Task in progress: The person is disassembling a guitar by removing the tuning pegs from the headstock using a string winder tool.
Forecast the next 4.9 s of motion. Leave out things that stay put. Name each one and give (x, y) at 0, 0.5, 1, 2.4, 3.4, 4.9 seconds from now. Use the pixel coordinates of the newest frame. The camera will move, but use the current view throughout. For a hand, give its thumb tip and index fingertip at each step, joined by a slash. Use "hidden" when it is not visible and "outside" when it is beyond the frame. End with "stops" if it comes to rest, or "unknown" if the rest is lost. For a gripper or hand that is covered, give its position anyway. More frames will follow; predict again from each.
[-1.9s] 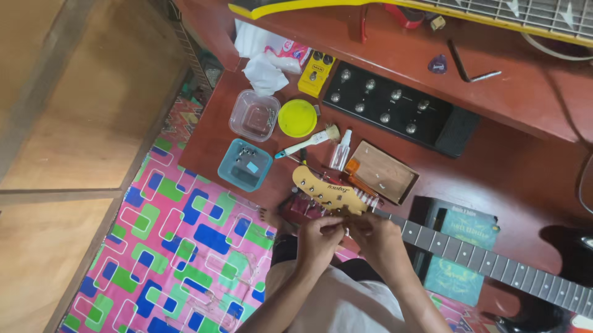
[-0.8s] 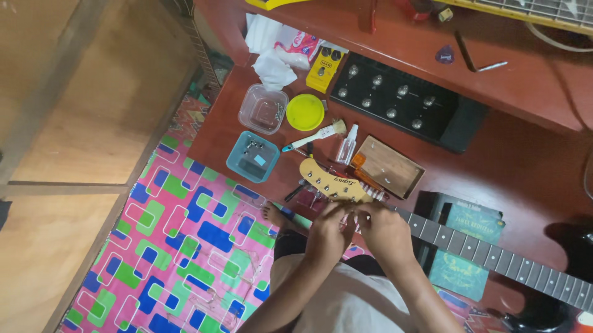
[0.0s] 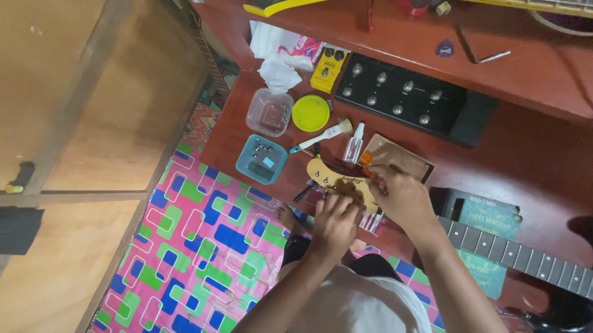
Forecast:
black Y-shaped socket wrench with yellow band: (319, 174) (319, 174) (319, 174) (308, 230) (319, 212) (426, 256)
left hand: (362, 210)/(358, 209) (352, 219)/(353, 212) (299, 198)/(288, 194) (274, 207)/(280, 203) (284, 195)/(277, 172) (357, 209)/(356, 210)
right hand: (368, 183)/(372, 173) (324, 163)/(323, 159) (308, 231)/(306, 224) (289, 235)/(288, 240) (302, 220)/(303, 217) (420, 260)/(421, 243)

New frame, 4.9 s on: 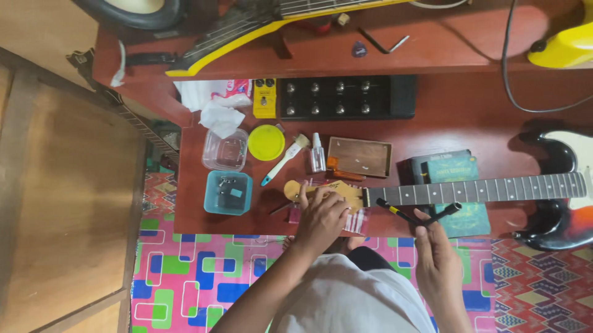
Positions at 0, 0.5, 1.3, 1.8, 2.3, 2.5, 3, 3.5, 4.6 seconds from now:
sunburst electric guitar: (500, 189) (504, 190) (508, 190) (514, 188) (502, 191) (510, 190) (527, 185) (535, 186) (528, 187)
black Y-shaped socket wrench with yellow band: (423, 224) (408, 204) (429, 201) (498, 227) (524, 250) (540, 249) (568, 242) (457, 204) (417, 215)
left hand: (347, 210)/(347, 211) (346, 213)/(353, 199) (360, 212)/(350, 208) (391, 216)/(403, 193) (452, 205)/(452, 180) (465, 204)/(468, 178) (493, 198)/(490, 173) (383, 211)/(384, 204) (380, 210)/(373, 207)
right hand: (421, 230)/(415, 215) (410, 210)/(399, 197) (414, 214)/(425, 203) (491, 226)/(481, 211) (520, 256)/(527, 238) (533, 251)/(542, 236) (556, 250)/(560, 227) (455, 210)/(473, 224) (413, 224)/(412, 224)

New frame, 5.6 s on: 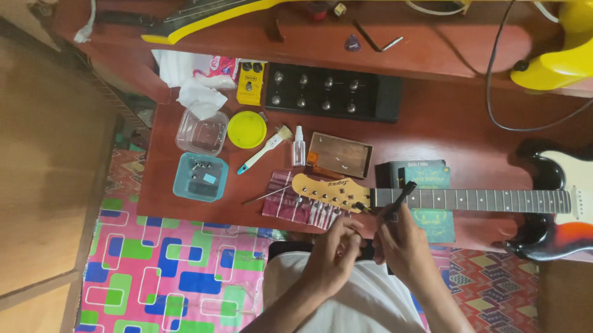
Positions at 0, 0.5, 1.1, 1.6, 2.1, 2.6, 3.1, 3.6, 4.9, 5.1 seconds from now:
black Y-shaped socket wrench with yellow band: (382, 215) (364, 209) (369, 209) (373, 200) (377, 206) (378, 211) (367, 198) (372, 212) (357, 232) (362, 248)
left hand: (357, 237)/(364, 234) (360, 242)/(360, 236) (357, 165)/(366, 162) (393, 200)/(368, 197) (356, 187)/(358, 194) (428, 167)/(434, 169) (364, 210)/(358, 215) (352, 170)/(352, 178) (356, 217)/(353, 230) (416, 255)/(398, 254)
right hand: (381, 225)/(381, 223) (355, 205)/(365, 212) (378, 236)/(370, 212) (371, 207)/(373, 199) (392, 193)/(406, 213) (354, 248)/(375, 219) (360, 200)/(374, 217) (382, 216)/(377, 207) (392, 217)/(399, 193) (461, 223)/(463, 181)

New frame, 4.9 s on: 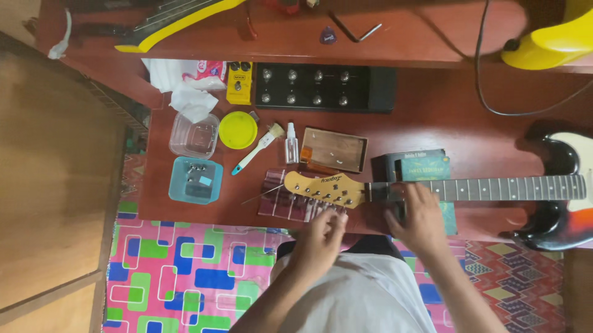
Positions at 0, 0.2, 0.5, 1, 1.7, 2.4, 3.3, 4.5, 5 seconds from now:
sunburst electric guitar: (500, 189) (496, 187) (483, 187) (494, 184) (491, 191) stops
black Y-shaped socket wrench with yellow band: (347, 231) (356, 246) (395, 259) (409, 261) (440, 261) (264, 212) (271, 185) (269, 178) (269, 178)
small metal tuner nut: hidden hidden hidden hidden hidden hidden (197, 183) (363, 207) (359, 192)
left hand: (345, 216)/(345, 228) (411, 252)/(393, 252) (466, 251)/(447, 214) (451, 230)/(440, 201) (443, 228)/(439, 227) (190, 182)/(192, 177) (198, 183)/(197, 183) (358, 210)/(361, 209) (362, 200)/(359, 195)
right hand: (388, 212)/(393, 188) (461, 216)/(461, 171) (455, 196)/(454, 178) (477, 195)/(472, 174) (452, 276)/(440, 253) (271, 220)/(268, 211) (272, 191)/(277, 185) (371, 213)/(365, 206) (369, 193)/(361, 192)

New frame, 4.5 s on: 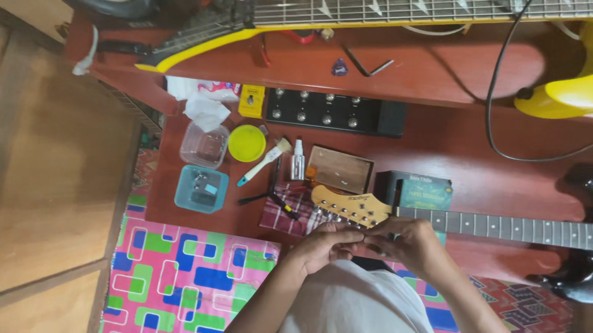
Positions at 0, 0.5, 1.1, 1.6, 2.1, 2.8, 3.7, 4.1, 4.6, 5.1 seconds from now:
sunburst electric guitar: (530, 230) (530, 230) (530, 230) (530, 230) (519, 223) (527, 226) (538, 223) (542, 222) (548, 224) (552, 223)
black Y-shaped socket wrench with yellow band: (271, 193) (271, 193) (271, 193) (271, 193) (273, 191) (267, 202) (267, 224) stops
small metal tuner nut: (364, 235) (362, 216) (366, 219) (364, 216) hidden hidden hidden hidden hidden hidden
left hand: (359, 237)/(362, 235) (365, 225)/(362, 219) (364, 227)/(367, 224) (339, 231)/(343, 225) (264, 201)/(266, 186) (261, 210)/(264, 201) (261, 232)/(263, 225) stops
right hand: (371, 242)/(366, 234) (372, 219)/(364, 217) (370, 225)/(369, 222) (365, 224)/(370, 219) (363, 223)/(366, 219) (361, 225)/(368, 226) (361, 216)/(374, 221) (363, 221)/(375, 220) (361, 225)/(372, 220) (366, 222)/(373, 218)

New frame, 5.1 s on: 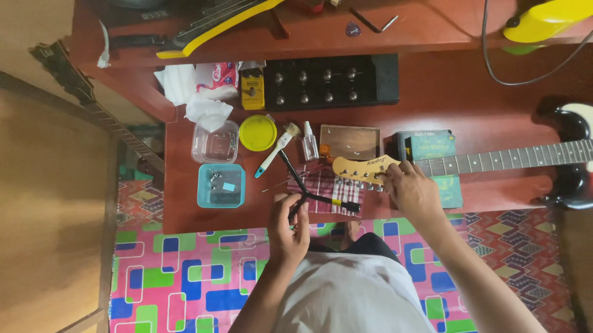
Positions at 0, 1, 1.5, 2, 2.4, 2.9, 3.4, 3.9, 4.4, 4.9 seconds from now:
sunburst electric guitar: (533, 157) (530, 156) (536, 155) (538, 154) (546, 157) (545, 158) (557, 153) (548, 154) (574, 154) (574, 154)
black Y-shaped socket wrench with yellow band: (306, 195) (309, 200) (329, 193) (363, 182) (386, 183) (381, 190) (389, 188) (394, 182) (414, 173) (415, 171)
left hand: (303, 206)/(302, 199) (307, 212)/(305, 204) (324, 205)/(323, 198) (353, 195)/(350, 185) (373, 197)/(370, 186) (375, 205)/(372, 195) (378, 203)/(379, 194) (383, 200)/(384, 190) (403, 191)/(407, 188) (397, 146)/(388, 168)
right hand: (387, 182)/(393, 177) (385, 182)/(393, 174) (390, 182)/(389, 176) (390, 187)/(387, 170) (413, 192)/(385, 173) (387, 187)/(403, 186) (411, 179)/(403, 170) (396, 183)/(392, 175) (449, 134)/(450, 102) (414, 144)/(428, 160)

